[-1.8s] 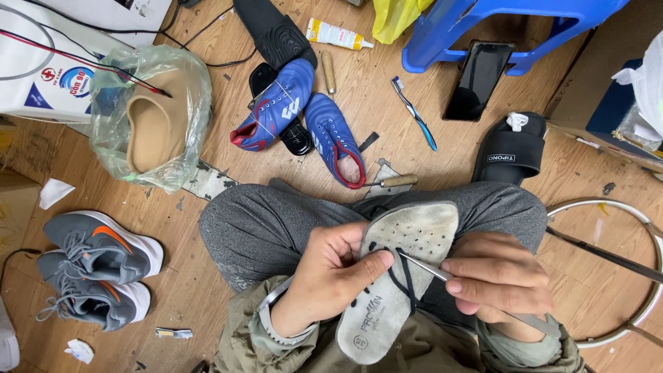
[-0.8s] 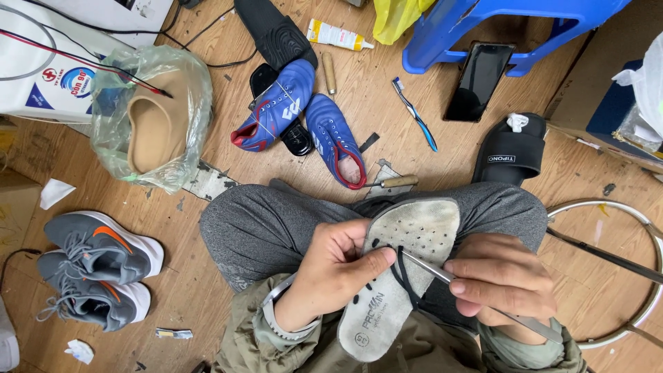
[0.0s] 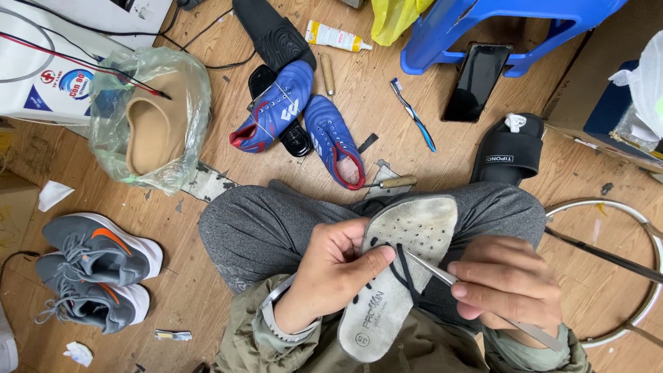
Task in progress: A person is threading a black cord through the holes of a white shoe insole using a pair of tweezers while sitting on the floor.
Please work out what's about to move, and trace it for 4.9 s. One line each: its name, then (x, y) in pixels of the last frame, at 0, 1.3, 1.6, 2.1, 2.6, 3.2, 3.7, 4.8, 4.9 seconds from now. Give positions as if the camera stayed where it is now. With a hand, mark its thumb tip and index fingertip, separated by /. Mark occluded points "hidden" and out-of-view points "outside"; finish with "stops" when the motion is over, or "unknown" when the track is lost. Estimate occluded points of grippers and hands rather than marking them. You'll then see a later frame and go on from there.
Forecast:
right hand: (458, 312)/(455, 293) (443, 309)/(446, 293) (442, 307)/(447, 291) (458, 305)/(454, 288) (455, 307)/(454, 290) (453, 306)/(452, 292) (453, 297)/(452, 285) stops

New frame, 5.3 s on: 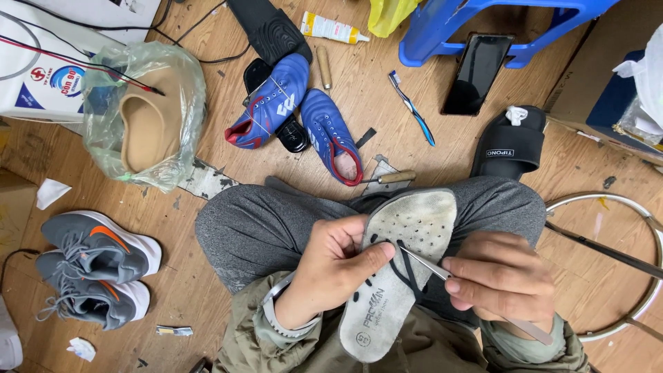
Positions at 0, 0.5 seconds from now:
metal tweezers: (474, 293) (475, 280)

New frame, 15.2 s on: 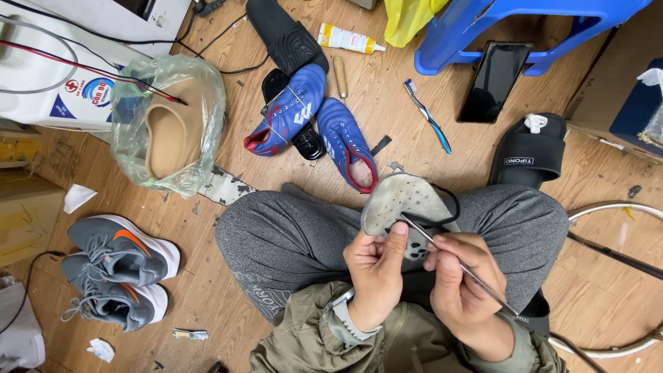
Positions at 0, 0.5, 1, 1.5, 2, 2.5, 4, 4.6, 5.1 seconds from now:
white perforated insole: (410, 216) (410, 246) (413, 256) (415, 259) (416, 262) (416, 260) (418, 263) stops
metal tweezers: (460, 265) (499, 296) (493, 306) (486, 301) (485, 296) (488, 304) (487, 308) (488, 304) (490, 300)
black cord: (437, 223) (423, 272) (414, 285) (418, 285) (416, 282) stops
left hand: (402, 232)/(403, 233) (398, 242)/(404, 228) (400, 252)/(412, 241) (404, 254)/(409, 252) (406, 256)/(413, 251) (405, 256)/(413, 247) (408, 260)/(408, 262) (406, 258)/(412, 257) (408, 259)/(407, 264)
right hand: (443, 253)/(440, 242) (474, 297)/(474, 280) (462, 313)/(463, 294) (457, 305)/(459, 291) (462, 303)/(459, 285) (461, 310)/(462, 292) (458, 315)/(458, 295) (459, 307)/(457, 290) (462, 303)/(460, 287)

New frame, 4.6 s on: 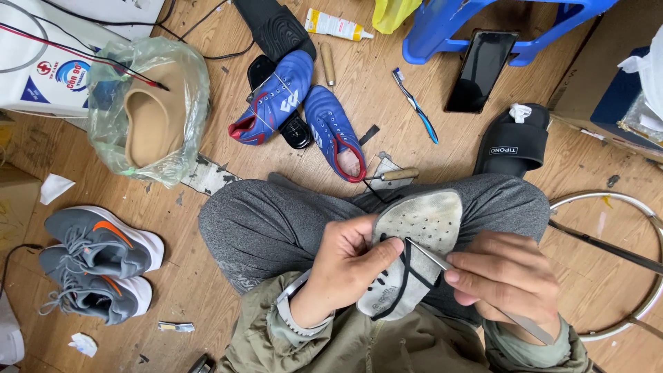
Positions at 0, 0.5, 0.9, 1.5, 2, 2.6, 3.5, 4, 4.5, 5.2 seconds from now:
white perforated insole: (410, 252) (411, 253) (408, 250) (408, 258) (372, 193) (348, 195) (419, 88) (418, 106) (418, 119) (417, 128)
metal tweezers: (480, 291) (482, 288) (475, 290) (478, 276) (476, 266) (474, 231) (515, 132) (489, 132) (479, 147) (475, 160)
black cord: (407, 269) (407, 268) (405, 266) (405, 265) (414, 200) (383, 208) (420, 110) (415, 122) (414, 131) (410, 138)
left hand: (398, 246)/(404, 245) (400, 248)/(399, 253) (397, 244)/(403, 241) (397, 244)/(404, 234) (363, 207)/(351, 185) (339, 198)/(328, 175) (409, 98)/(406, 87) (406, 114)/(407, 104) (407, 128)/(411, 110) (405, 131)/(408, 125)
right hand: (451, 295)/(449, 278) (454, 291)/(452, 275) (448, 295)/(449, 280) (449, 281)/(446, 267) (469, 260)/(465, 247) (459, 242)/(448, 268) (513, 152)/(492, 127) (461, 140)/(468, 128) (456, 159)/(460, 147) (449, 170)/(456, 158)

